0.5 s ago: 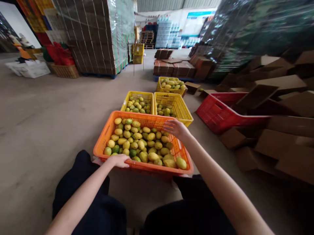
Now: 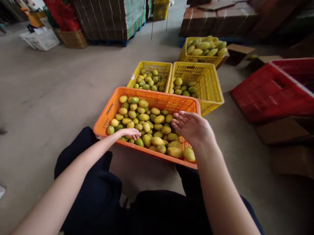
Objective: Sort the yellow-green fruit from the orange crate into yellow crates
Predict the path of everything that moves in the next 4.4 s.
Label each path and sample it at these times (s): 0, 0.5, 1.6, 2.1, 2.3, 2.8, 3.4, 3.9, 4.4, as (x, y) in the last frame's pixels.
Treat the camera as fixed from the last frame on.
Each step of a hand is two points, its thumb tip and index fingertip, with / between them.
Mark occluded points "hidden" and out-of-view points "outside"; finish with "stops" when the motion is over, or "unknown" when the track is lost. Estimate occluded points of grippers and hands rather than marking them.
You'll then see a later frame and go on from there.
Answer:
large round green papaya: hidden hidden (216, 130) (246, 136) (246, 135) (214, 125) (172, 126) (147, 131) (143, 134)
oblong yellow-green papaya: hidden hidden hidden hidden hidden (148, 110) (127, 122) (125, 129) (128, 128)
left hand: (143, 133)/(140, 136) (168, 122)/(166, 118) unknown
right hand: (182, 113)/(182, 111) (204, 114)/(207, 112) (230, 123)/(214, 119) (259, 129)/(246, 123) (259, 128)/(247, 122) (228, 120)/(218, 113) (180, 119)/(168, 119) (134, 139)/(146, 122) (132, 142)/(140, 124)

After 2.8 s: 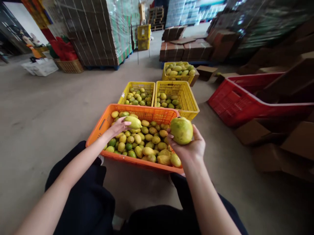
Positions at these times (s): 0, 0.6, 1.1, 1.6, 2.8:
large round green papaya: (182, 131) (151, 134) (130, 140) (127, 142) (143, 138)
oblong yellow-green papaya: (132, 123) (115, 134) (111, 139) (115, 138) (112, 133)
left hand: (132, 123)/(133, 119) (113, 123)/(118, 125) (108, 127)/(116, 135) (114, 129)/(116, 135) (108, 124)/(113, 123)
right hand: (189, 125)/(182, 121) (155, 128)/(148, 129) (120, 147)/(129, 132) (118, 150)/(124, 134) (145, 129)/(143, 130)

